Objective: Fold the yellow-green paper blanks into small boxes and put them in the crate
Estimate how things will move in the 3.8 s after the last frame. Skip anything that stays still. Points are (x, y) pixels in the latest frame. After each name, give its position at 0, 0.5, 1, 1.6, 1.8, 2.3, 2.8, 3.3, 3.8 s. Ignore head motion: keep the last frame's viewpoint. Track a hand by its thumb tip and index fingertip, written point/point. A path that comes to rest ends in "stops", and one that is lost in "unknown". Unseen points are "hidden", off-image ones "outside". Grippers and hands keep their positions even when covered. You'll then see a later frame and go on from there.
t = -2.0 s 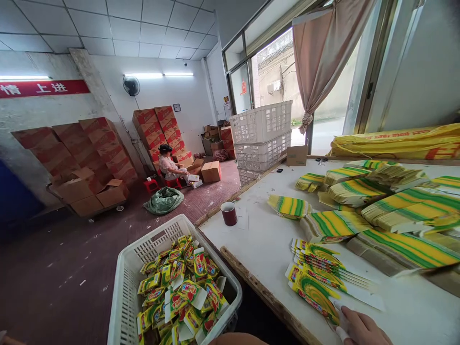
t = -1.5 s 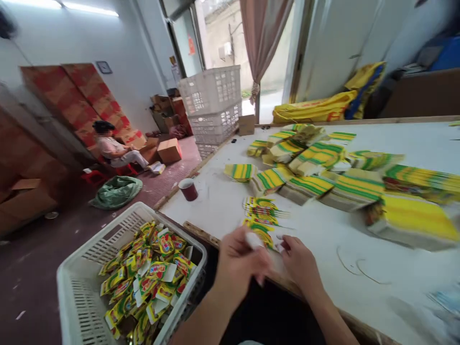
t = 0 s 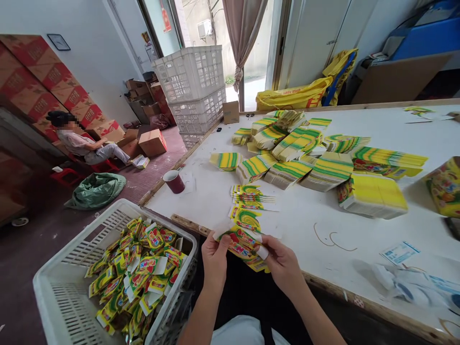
yellow-green paper box: (243, 243) (249, 248) (262, 260) (254, 248) (248, 239) (243, 245) (209, 225) hidden hidden
yellow-green paper box: (247, 218) (247, 218) (247, 218) (247, 218) (247, 218) (247, 218) (247, 218) (248, 218) (225, 235)
left hand: (228, 235)/(230, 229) (255, 264)/(247, 238) (270, 279)/(264, 247) (258, 260)/(240, 230) (252, 251)/(233, 228) (236, 236)/(231, 229) (199, 223)/(194, 220) (214, 227)/(203, 219) (218, 242)/(226, 227)
right hand: (255, 246)/(252, 248) (258, 249)/(262, 225) (260, 249)/(251, 230) (266, 249)/(257, 227) (263, 248)/(267, 221) (261, 255)/(249, 249) (248, 238)/(252, 217) (255, 231)/(255, 217) (236, 251)/(238, 241)

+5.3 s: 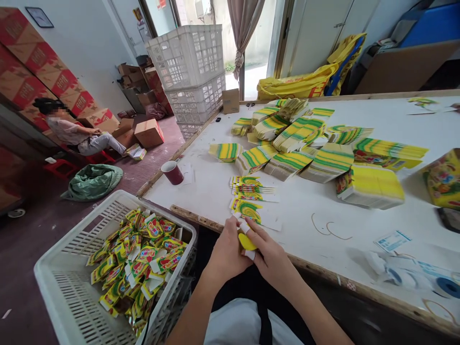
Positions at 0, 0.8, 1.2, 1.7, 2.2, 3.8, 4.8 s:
yellow-green paper box: (247, 241) (237, 225) (242, 229) (170, 221) (149, 234) stops
yellow-green paper box: (247, 209) (247, 209) (247, 209) (247, 209) (244, 210) (260, 249) (244, 231)
left hand: (252, 249)/(243, 220) (227, 218)/(217, 211) (235, 223)/(226, 215) (169, 214)/(161, 212) (228, 222)/(217, 213) (268, 264)/(257, 233) (238, 226)/(229, 215)
right hand: (249, 244)/(241, 221) (253, 237)/(247, 225) (259, 239)/(250, 234) (258, 221)/(260, 207) (259, 222)/(261, 210) unknown

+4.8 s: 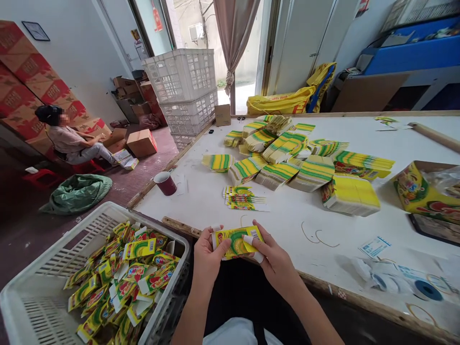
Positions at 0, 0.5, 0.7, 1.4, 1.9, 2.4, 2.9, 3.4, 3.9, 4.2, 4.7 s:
yellow-green paper box: (236, 242) (230, 232) (175, 228) hidden hidden hidden hidden hidden hidden hidden hidden
yellow-green paper box: hidden hidden hidden (237, 226) (235, 229) (221, 250) (211, 250) (235, 242) (233, 253) (247, 255) (240, 259)
left hand: (232, 238)/(222, 227) (221, 233)/(214, 225) (164, 226)/(156, 226) (218, 235)/(215, 228) (234, 248)/(225, 228) (217, 248)/(225, 235) (200, 242)/(212, 236) (226, 237)/(227, 230) (246, 277)/(233, 229) (252, 271)/(243, 234) (248, 264)/(239, 234)
right hand: (255, 249)/(242, 237) (240, 244)/(243, 218) (236, 219)/(236, 199) (260, 237)/(245, 228) (248, 244)/(250, 228) (231, 261)/(237, 242) (224, 271)/(232, 260) (241, 248)/(240, 248) (257, 256)/(239, 259) (255, 244)/(249, 223) (246, 260)/(234, 236)

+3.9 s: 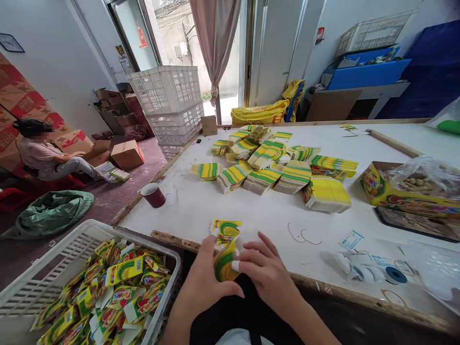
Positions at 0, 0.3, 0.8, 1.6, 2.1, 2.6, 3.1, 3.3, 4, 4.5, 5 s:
yellow-green paper box: (226, 262) (239, 262) (232, 268) (228, 250) hidden hidden hidden hidden hidden hidden hidden
yellow-green paper box: (227, 228) (227, 228) (227, 228) (227, 228) (228, 231) (227, 223) (208, 255) (223, 249) (240, 265) (231, 263) (226, 251)
left hand: (239, 285)/(224, 237) (245, 278)/(234, 241) (241, 272)/(231, 241) (221, 243)/(216, 236) (159, 239)/(148, 236) (204, 242)/(195, 230) (196, 261)/(205, 242) (206, 248)/(201, 232) (245, 278)/(235, 242) (239, 267)/(219, 237) (220, 246)/(212, 238)
right hand: (249, 262)/(232, 267) (246, 250)/(239, 230) (238, 268)/(225, 244) (239, 257)/(239, 238) (244, 240)/(238, 230) (237, 244)/(238, 229) (217, 272)/(220, 265) (247, 247)/(239, 248) (237, 246)/(229, 229) (244, 261)/(229, 242) (243, 258)/(236, 256)

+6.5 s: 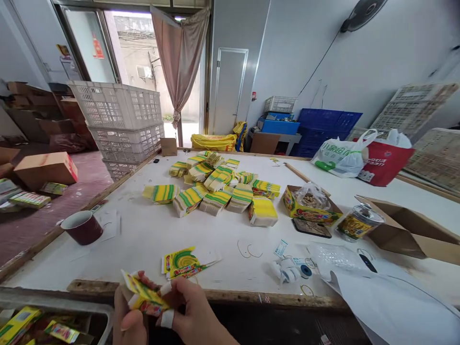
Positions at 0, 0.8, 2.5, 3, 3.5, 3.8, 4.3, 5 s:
yellow-green paper box: (146, 295) (179, 284) (170, 287) (169, 286) (167, 286) (153, 273) hidden hidden
yellow-green paper box: (182, 262) (182, 262) (182, 262) (182, 262) (182, 262) (182, 262) (178, 263) (113, 329)
left hand: (148, 283)/(147, 273) (181, 299)/(172, 275) (158, 277)/(151, 267) unknown
right hand: (150, 323)/(166, 305) (191, 273)/(207, 240) (181, 300)/(182, 273) (176, 281)/(180, 245) (180, 271)/(178, 266) (198, 263)/(197, 251) (200, 268)/(192, 259) outside/(152, 309)

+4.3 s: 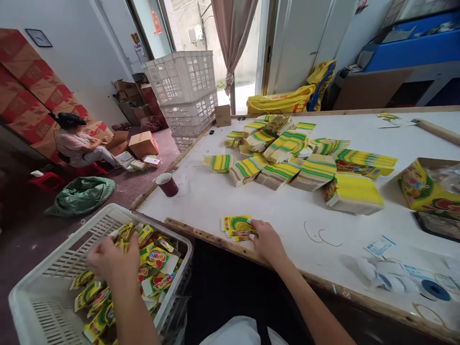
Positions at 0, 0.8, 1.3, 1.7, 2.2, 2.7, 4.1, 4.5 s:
yellow-green paper box: (238, 225) (196, 263) (226, 237) (237, 252) (246, 267) (235, 261) hidden hidden
left hand: (137, 230)/(122, 233) (196, 269)/(216, 237) (226, 246)/(207, 220) (264, 279)/(242, 235) (263, 282)/(249, 243) (255, 273)/(251, 241) (172, 226)/(164, 223) (223, 239)/(216, 221)
right hand: (255, 233)/(248, 224) (221, 281)/(217, 253) (261, 240)/(252, 240) (261, 245)/(273, 217) (251, 246)/(245, 231) (248, 260)/(240, 235) (258, 238)/(250, 230) (249, 239)/(254, 222)

